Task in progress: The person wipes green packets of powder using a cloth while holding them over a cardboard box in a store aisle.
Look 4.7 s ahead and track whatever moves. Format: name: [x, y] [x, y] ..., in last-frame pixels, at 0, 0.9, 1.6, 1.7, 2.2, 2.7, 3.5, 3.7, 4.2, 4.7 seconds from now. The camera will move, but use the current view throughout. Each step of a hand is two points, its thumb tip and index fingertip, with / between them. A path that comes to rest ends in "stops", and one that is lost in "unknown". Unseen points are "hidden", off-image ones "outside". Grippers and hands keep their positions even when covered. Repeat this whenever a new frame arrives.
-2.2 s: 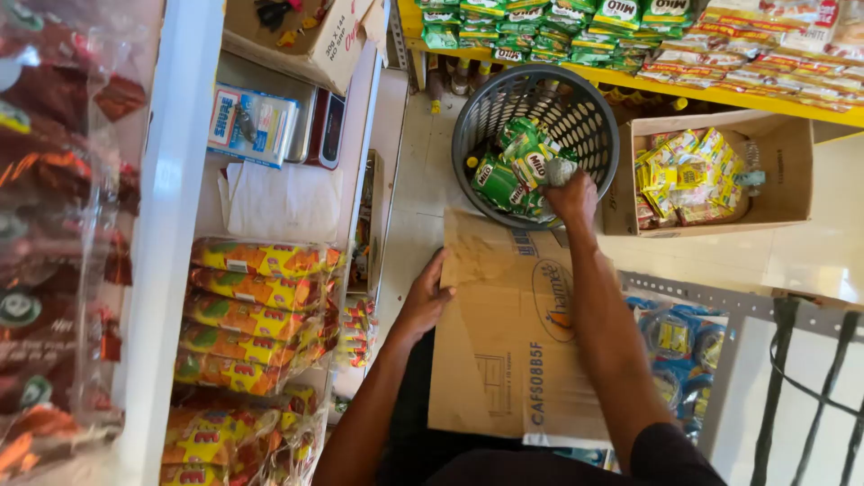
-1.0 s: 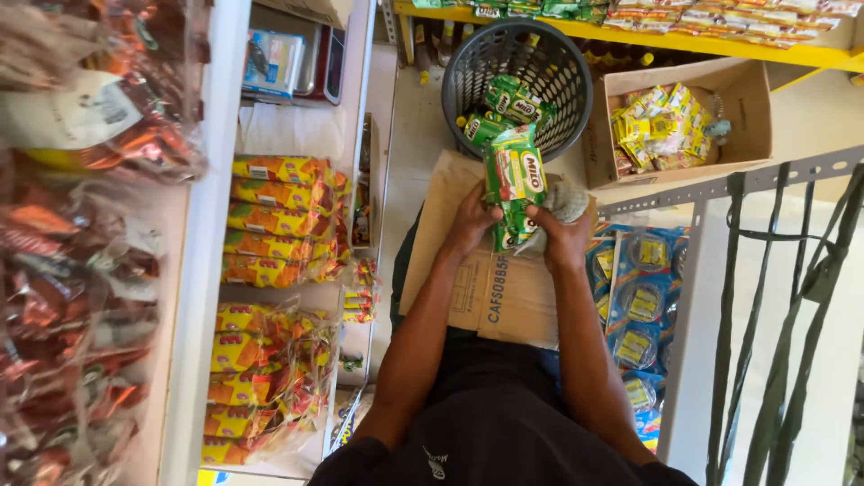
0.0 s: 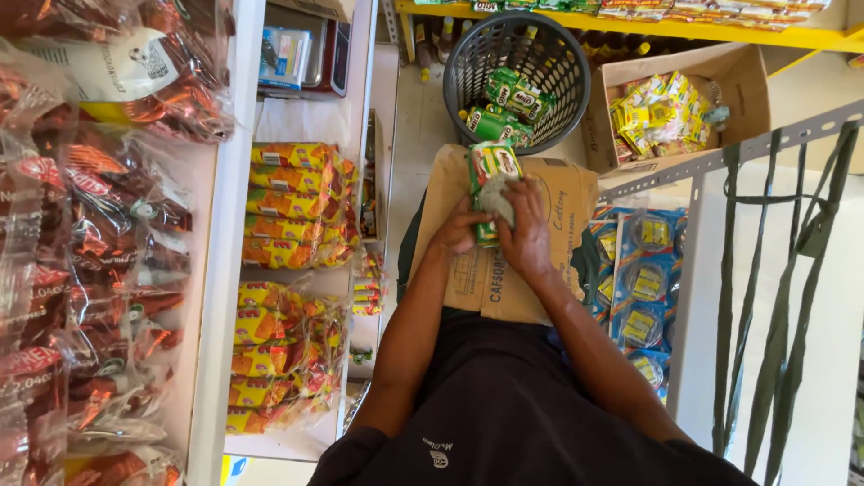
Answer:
grey cloth: [498, 197] [538, 216] [504, 190] [487, 209] [517, 208] [510, 235] [508, 245] [501, 249] [501, 238] [532, 187]
left hand: [492, 217]/[493, 188] [490, 225]/[500, 185] [482, 180]/[501, 192] [477, 181]/[493, 188] [476, 175]/[492, 176] [472, 173]/[495, 176] [468, 171]/[495, 178] [467, 174]/[494, 183] [474, 175]/[500, 187] [486, 189]/[495, 193]
right hand: [495, 212]/[500, 192] [558, 219]/[548, 199] [513, 206]/[502, 184] [499, 225]/[486, 208] [523, 212]/[517, 195] [507, 250]/[510, 239] [502, 253]/[498, 238] [503, 260]/[479, 227] [496, 234]/[479, 221] [526, 187]/[542, 158]

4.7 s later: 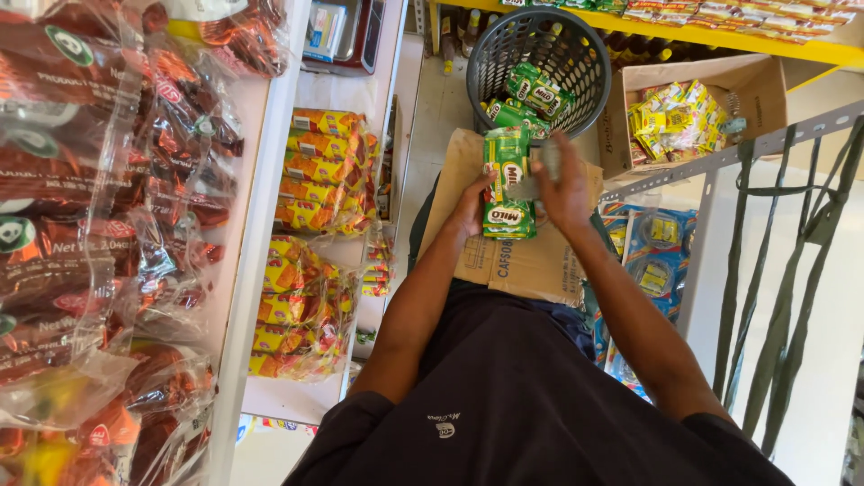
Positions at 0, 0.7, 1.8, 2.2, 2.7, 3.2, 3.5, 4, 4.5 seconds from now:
bundle of green Milo packets: [509, 182] [502, 185] [515, 193] [500, 192] [501, 192] [520, 193] [523, 198] [525, 189] [500, 186]
grey cloth: [543, 166] [534, 176] [542, 165] [518, 187] [526, 176] [550, 174] [565, 169] [564, 170] [504, 185]
left hand: [495, 172]/[504, 177] [486, 170]/[496, 175] [501, 185]/[515, 183] [485, 168]/[505, 181] [485, 176]/[500, 184] [515, 197]/[518, 172] [519, 203]/[527, 173] [520, 201]/[527, 174] [492, 183]/[504, 189]
right hand: [536, 166]/[552, 136] [539, 183]/[540, 157] [538, 158]/[549, 151] [507, 207]/[514, 174] [520, 188]/[526, 160] [541, 170]/[529, 138] [547, 171]/[543, 149] [546, 162]/[547, 141] [504, 193]/[502, 160]

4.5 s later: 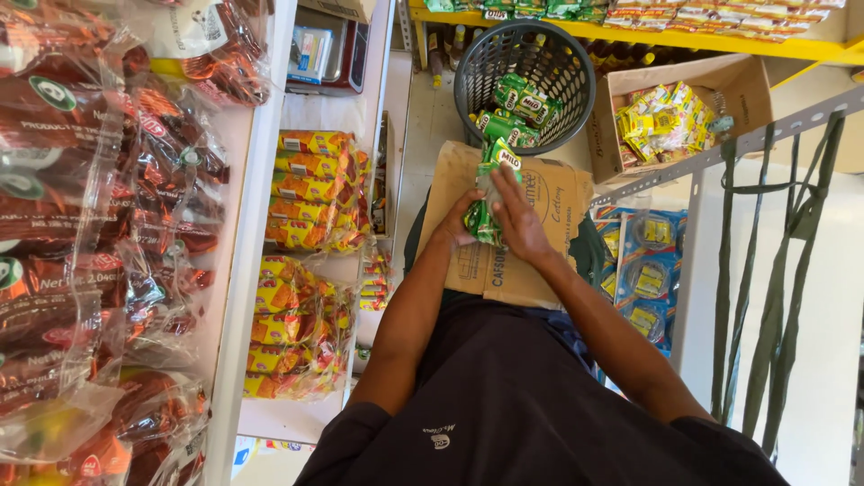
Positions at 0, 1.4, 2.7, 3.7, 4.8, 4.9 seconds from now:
bundle of green Milo packets: [491, 193] [490, 186] [491, 183] [486, 188] [479, 181] [480, 181]
grey cloth: [494, 193] [541, 173] [570, 145] [553, 183] [480, 173] [483, 183]
left hand: [483, 191]/[495, 196] [474, 180]/[497, 182] [474, 169]/[501, 172] [467, 171]/[496, 177] [469, 182]/[481, 184] [469, 183]/[480, 185]
right hand: [494, 202]/[491, 169] [581, 157]/[569, 155] [579, 155]/[608, 114] [551, 141]/[563, 158] [488, 204]/[473, 179] [488, 213]/[471, 188]

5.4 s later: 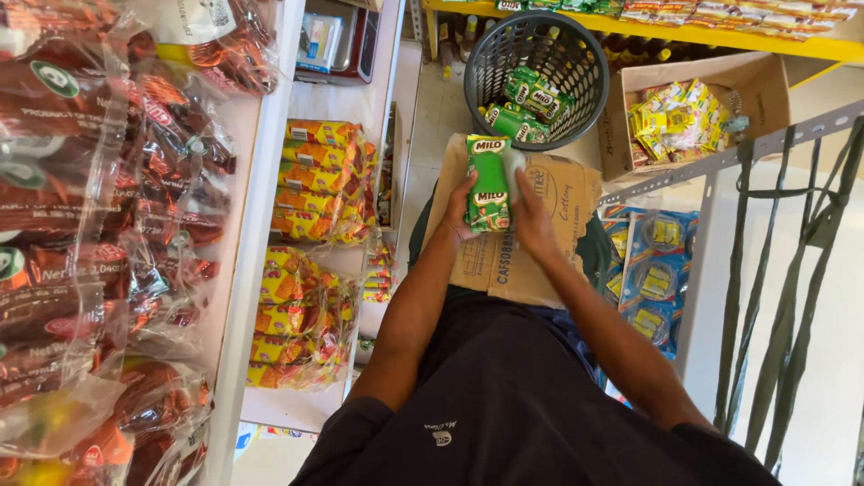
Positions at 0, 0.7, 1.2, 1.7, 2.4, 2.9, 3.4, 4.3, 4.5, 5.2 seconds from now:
grey cloth: [514, 170] [502, 218] [501, 180] [523, 174] [511, 241] [526, 179] [518, 219] [526, 202] [524, 202] [513, 177]
right hand: [515, 201]/[516, 169] [519, 235]/[507, 210] [480, 210]/[490, 176] [517, 199]/[521, 171] [519, 227]/[509, 225] [530, 203]/[525, 165] [537, 251]/[520, 217] [522, 222]/[520, 206] [521, 227]/[520, 212] [509, 211]/[511, 172]

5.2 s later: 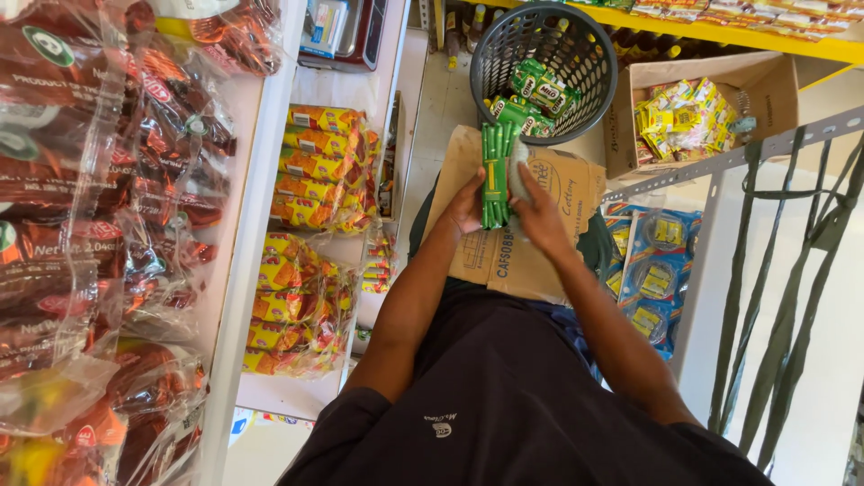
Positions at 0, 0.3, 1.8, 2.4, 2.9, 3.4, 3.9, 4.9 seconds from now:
bundle of green Milo packets: [495, 175] [493, 177] [508, 180] [516, 188] [514, 199] [521, 214] [525, 208] [522, 218]
grey cloth: [518, 167] [515, 163] [571, 108] [523, 124] [554, 163] [504, 162] [611, 184] [550, 179]
left hand: [482, 168]/[503, 172] [482, 169]/[501, 174] [493, 174]/[519, 184] [507, 201]/[513, 180] [513, 213]/[516, 187] [518, 224]/[523, 198] [513, 228]/[523, 208] [517, 230]/[522, 206]
right hand: [513, 201]/[516, 162] [509, 192]/[515, 158] [577, 118]/[588, 80] [534, 131]/[518, 109] [564, 175]/[549, 148] [522, 167]/[503, 147] [642, 187]/[622, 160] [554, 182]/[534, 161]

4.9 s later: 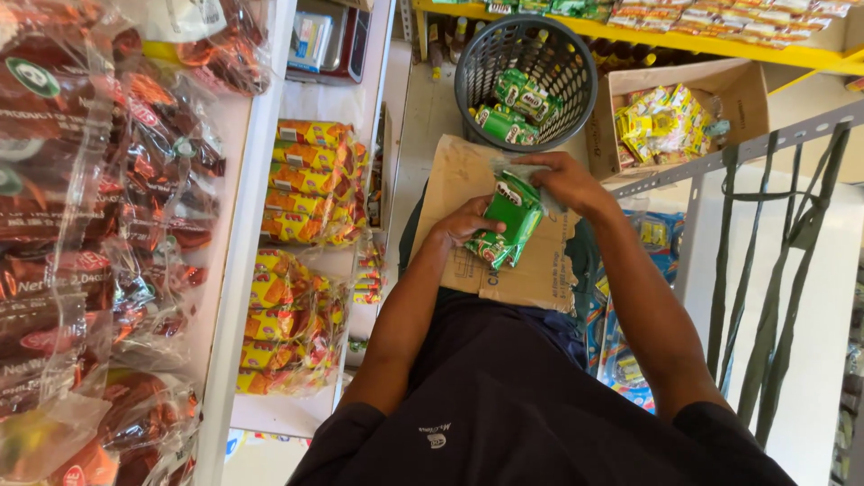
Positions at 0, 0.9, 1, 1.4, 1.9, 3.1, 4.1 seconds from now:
bundle of green Milo packets: [508, 220] [511, 224] [510, 225] [505, 203] [504, 193] [515, 214] [509, 222]
grey cloth: [533, 181] [534, 175] [536, 177] [572, 213] [519, 185] [552, 173] [519, 163]
left hand: [504, 232]/[508, 208] [501, 241]/[509, 219] [496, 239]/[504, 222] [496, 217]/[502, 198] [497, 205]/[502, 191] [483, 205]/[511, 209] [507, 236]/[515, 212]
right hand: [536, 183]/[517, 164] [545, 182]/[527, 164] [532, 180]/[517, 160] [587, 224]/[577, 193] [526, 224]/[505, 191] [568, 207]/[543, 165] [537, 183]/[515, 169]

